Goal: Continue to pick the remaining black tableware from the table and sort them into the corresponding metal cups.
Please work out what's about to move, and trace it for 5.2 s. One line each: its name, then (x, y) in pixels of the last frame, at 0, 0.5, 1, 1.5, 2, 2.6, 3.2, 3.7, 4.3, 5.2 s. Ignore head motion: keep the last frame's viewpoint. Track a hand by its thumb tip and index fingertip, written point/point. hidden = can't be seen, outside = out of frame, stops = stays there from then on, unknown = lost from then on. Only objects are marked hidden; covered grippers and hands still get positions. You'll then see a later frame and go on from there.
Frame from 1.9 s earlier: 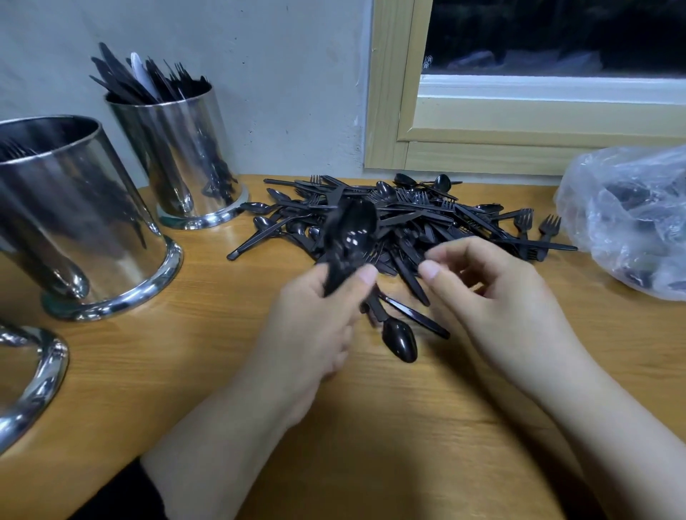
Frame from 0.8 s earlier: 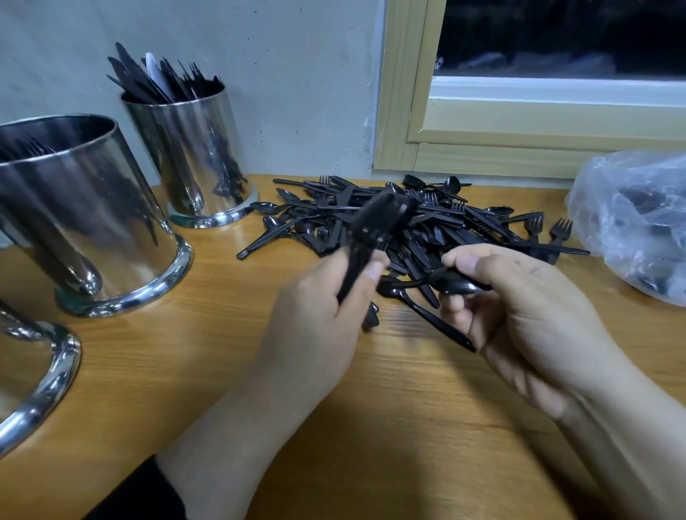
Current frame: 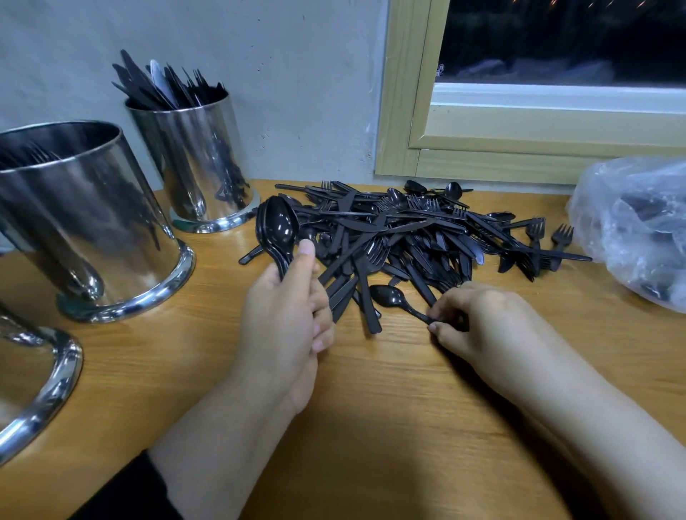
bunch of black plastic spoons: (280, 238) (278, 240) (280, 240) (267, 240) (330, 252) (327, 258) (293, 245) (289, 256) (275, 237) (268, 236)
small black plastic spoon: (416, 313) (408, 320) (423, 316) (428, 312) (433, 298) (358, 267) (327, 249) (326, 241) (293, 223) (286, 218)
black plastic fork: hidden hidden hidden hidden hidden hidden (449, 221) (381, 273) (312, 215) (306, 212)
left hand: (303, 249)/(314, 275) (313, 254)/(332, 267) (314, 256)/(331, 268) (302, 257)/(321, 267) (363, 265)/(385, 289) (382, 272)/(366, 318) (351, 252)/(334, 307) (317, 255)/(336, 267) (293, 243)/(313, 282) (288, 242)/(311, 264)
right hand: (427, 323)/(426, 316) (404, 321)/(419, 312) (420, 315)/(420, 304) (407, 308)/(412, 301) (418, 284)/(430, 298) (443, 272)/(439, 268) (470, 224)/(467, 229) (438, 232)/(451, 261) (375, 256)/(385, 237) (374, 243)/(385, 246)

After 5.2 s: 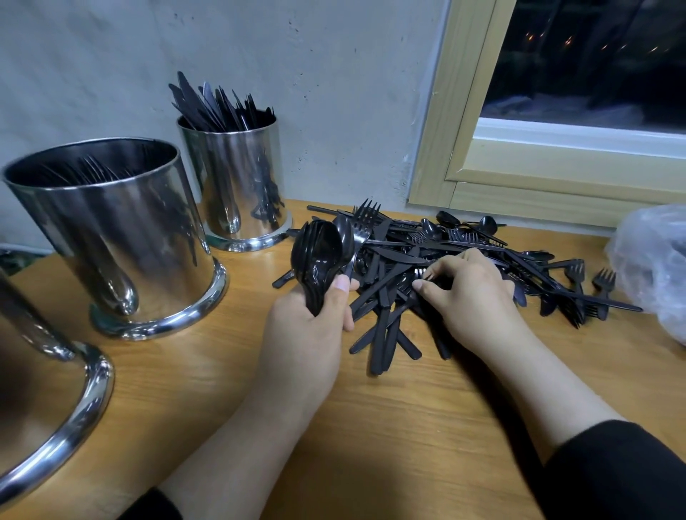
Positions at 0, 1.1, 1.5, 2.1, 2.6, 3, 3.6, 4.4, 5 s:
bunch of black plastic spoons: (316, 266) (317, 267) (303, 263) (358, 289) (357, 289) (360, 294) (380, 303) (339, 287) (344, 292)
small black plastic spoon: (342, 252) (345, 253) (331, 251) (392, 285) (388, 296) (389, 298) (411, 312) (371, 289) (371, 298)
black plastic fork: (357, 244) (359, 246) (347, 237) (407, 294) (408, 304) (408, 304) hidden hidden hidden
bunch of black plastic forks: (391, 313) (413, 292) (428, 263) (413, 314) (404, 333) (400, 334) (412, 357) (431, 344) (432, 350)
left hand: (337, 274)/(358, 298) (339, 272)/(364, 294) (330, 268)/(347, 305) (382, 306)/(389, 357) (389, 318)/(409, 340) (388, 320)/(389, 364) (407, 328)/(423, 351) (378, 299)/(379, 339) (398, 303)/(387, 356)
right hand: (414, 276)/(423, 279) (461, 270)/(471, 279) (502, 252)/(505, 257) (453, 273)/(459, 275) (444, 272)/(452, 271) (426, 280)/(434, 270) (434, 272)/(426, 304) (451, 262)/(452, 294) (442, 266)/(441, 296)

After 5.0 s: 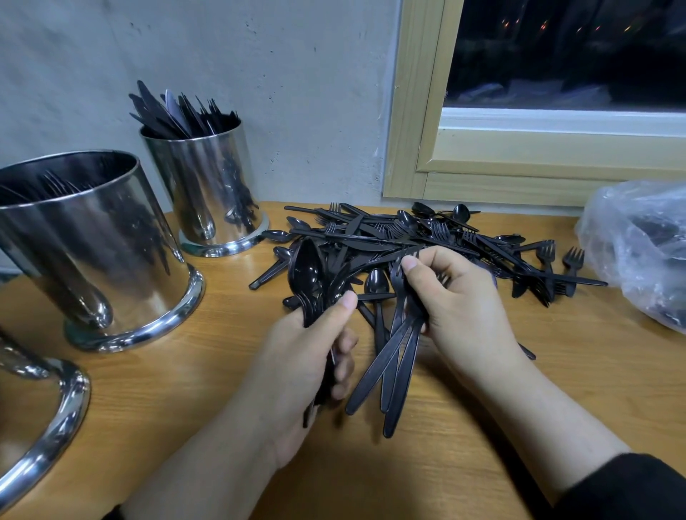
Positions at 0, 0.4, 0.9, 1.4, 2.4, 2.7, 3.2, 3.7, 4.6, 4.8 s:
bunch of black plastic spoons: (309, 287) (338, 299) (269, 264) (272, 267) (305, 277) (281, 271) (286, 271) stops
small black plastic spoon: (336, 292) (363, 300) hidden hidden hidden hidden hidden hidden hidden hidden
bunch of black plastic forks: (400, 338) (392, 327) (324, 268) (323, 264) (345, 270) (329, 266) stops
black plastic fork: hidden hidden (416, 302) (419, 305) (360, 285) (337, 284) (342, 281) stops
few black plastic forks: hidden hidden hidden hidden hidden (457, 318) (447, 314) (449, 315) (440, 327) (440, 337)
left hand: (361, 294)/(355, 347) (397, 325)/(394, 351) (313, 280)/(314, 277) (313, 286)/(326, 299) (346, 302)/(356, 318) (326, 294)/(339, 312) stops
right hand: (405, 256)/(405, 285) (409, 252)/(413, 280) (413, 284)/(435, 300) (417, 301)/(433, 312) (357, 294)/(362, 324) (442, 280)/(458, 307) (435, 308)/(443, 297) (440, 310)/(443, 296) (428, 330)/(429, 317) (421, 335)/(429, 323)

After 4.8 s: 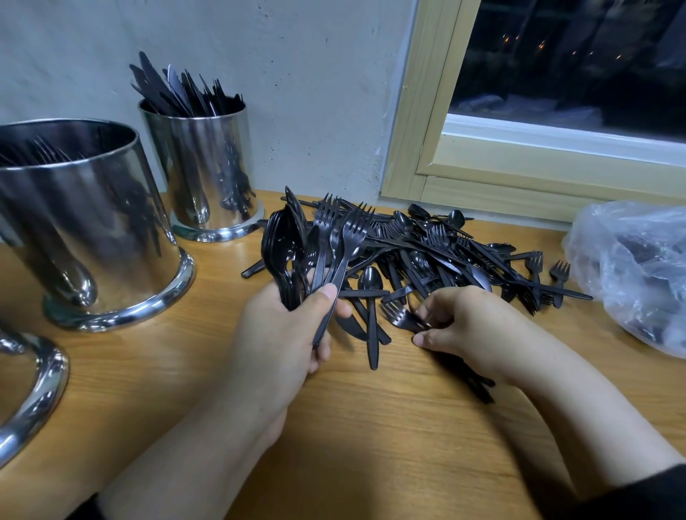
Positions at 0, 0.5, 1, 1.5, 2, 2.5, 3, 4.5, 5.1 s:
bunch of black plastic spoons: (285, 259) (287, 260) (306, 273) (307, 277) (302, 273) (304, 272) (325, 277) hidden hidden
bunch of black plastic forks: (333, 259) (336, 261) (348, 275) (358, 284) (359, 282) (362, 282) (397, 298) (116, 14) hidden
black plastic fork: (340, 272) (344, 273) (359, 282) hidden hidden hidden hidden hidden hidden
few black plastic forks: (431, 338) (431, 282) (386, 292) (376, 293) (372, 290) (369, 285) hidden hidden hidden
left hand: (325, 288)/(338, 304) (328, 288)/(342, 307) (344, 300)/(358, 302) (357, 298)/(375, 307) (352, 294)/(373, 311) (357, 294)/(370, 316) (365, 295)/(387, 303) unknown
right hand: (412, 334)/(421, 324) (416, 255)/(398, 271) (384, 260)/(372, 291) (373, 266)/(365, 273) (378, 258)/(377, 285) (360, 273)/(364, 276) (406, 248)/(409, 283) outside unknown

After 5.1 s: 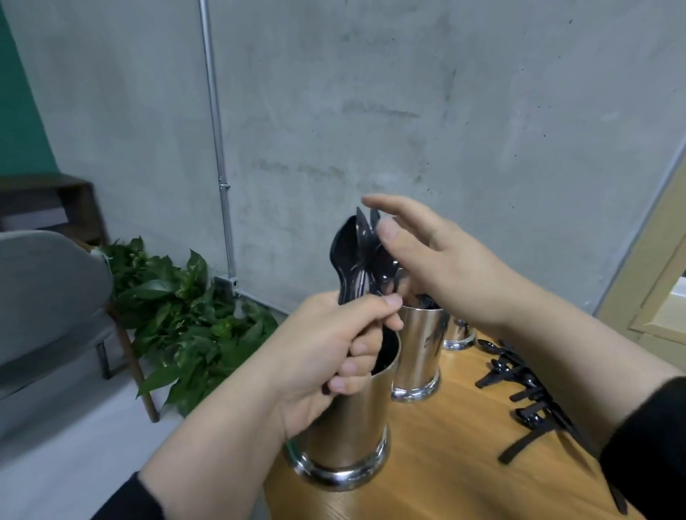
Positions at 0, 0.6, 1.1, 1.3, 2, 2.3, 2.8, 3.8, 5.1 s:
bunch of black plastic spoons: (359, 268) (374, 284) (350, 338) (342, 356) hidden hidden hidden hidden hidden
black plastic knife: hidden hidden hidden hidden (659, 484) (644, 468) (684, 452) (573, 390) (646, 418)
left hand: (396, 304)/(393, 330) (335, 292)/(337, 254) (383, 338)/(407, 308) (534, 442)/(540, 408) (642, 456)/(611, 424) (594, 423)/(604, 418) (632, 441)/(627, 457) (551, 410)/(551, 418) (623, 426)/(617, 460)
right hand: (383, 217)/(357, 200) (361, 243)/(376, 228) (505, 376)/(488, 365) outside/(606, 506) (645, 498)/(635, 451) (670, 498)/(647, 462) outside (669, 445)/(659, 446) outside/(671, 449)

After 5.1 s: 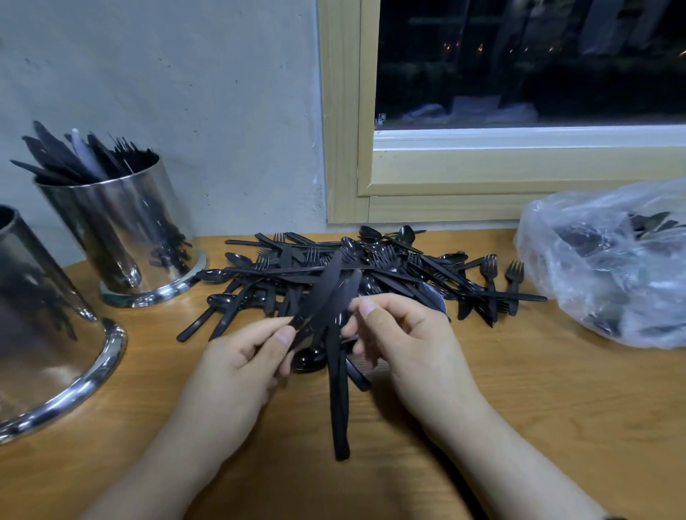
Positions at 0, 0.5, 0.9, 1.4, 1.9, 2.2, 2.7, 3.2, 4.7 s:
black plastic knife: (313, 302) (235, 284) (226, 281) (163, 263) (242, 282) (183, 277) (155, 277) (188, 280) (170, 290)
black plastic knife: (326, 313) (240, 281) (230, 277) (170, 261) (248, 279) (189, 276) (163, 277) (195, 277) (177, 289)
black plastic knife: hidden (302, 270) (309, 267) (264, 263) (271, 288) (201, 274) (176, 273) (208, 276) (173, 288)
black plastic knife: hidden hidden (252, 271) (252, 271) (252, 271) (278, 272) (271, 248) (225, 273) (172, 285)
pair of black plastic knives: (338, 395) (338, 395) (338, 395) (338, 395) (338, 395) (338, 395) (338, 395) (338, 395) (201, 328)
left hand: (293, 324)/(293, 370) (229, 306)/(247, 297) (218, 303)/(226, 290) (162, 287)/(188, 280) (229, 301)/(249, 310) (193, 292)/(216, 310) (171, 287)/(199, 306) (201, 290)/(222, 310) (186, 284)/(226, 291)
right hand: (365, 304)/(347, 325) (341, 277)/(335, 266) (356, 269)/(345, 263) (311, 263)/(298, 261) (287, 279)/(288, 260) (311, 268)/(313, 257) (309, 253)/(310, 255) (284, 260)/(288, 242) (204, 333)/(193, 314)

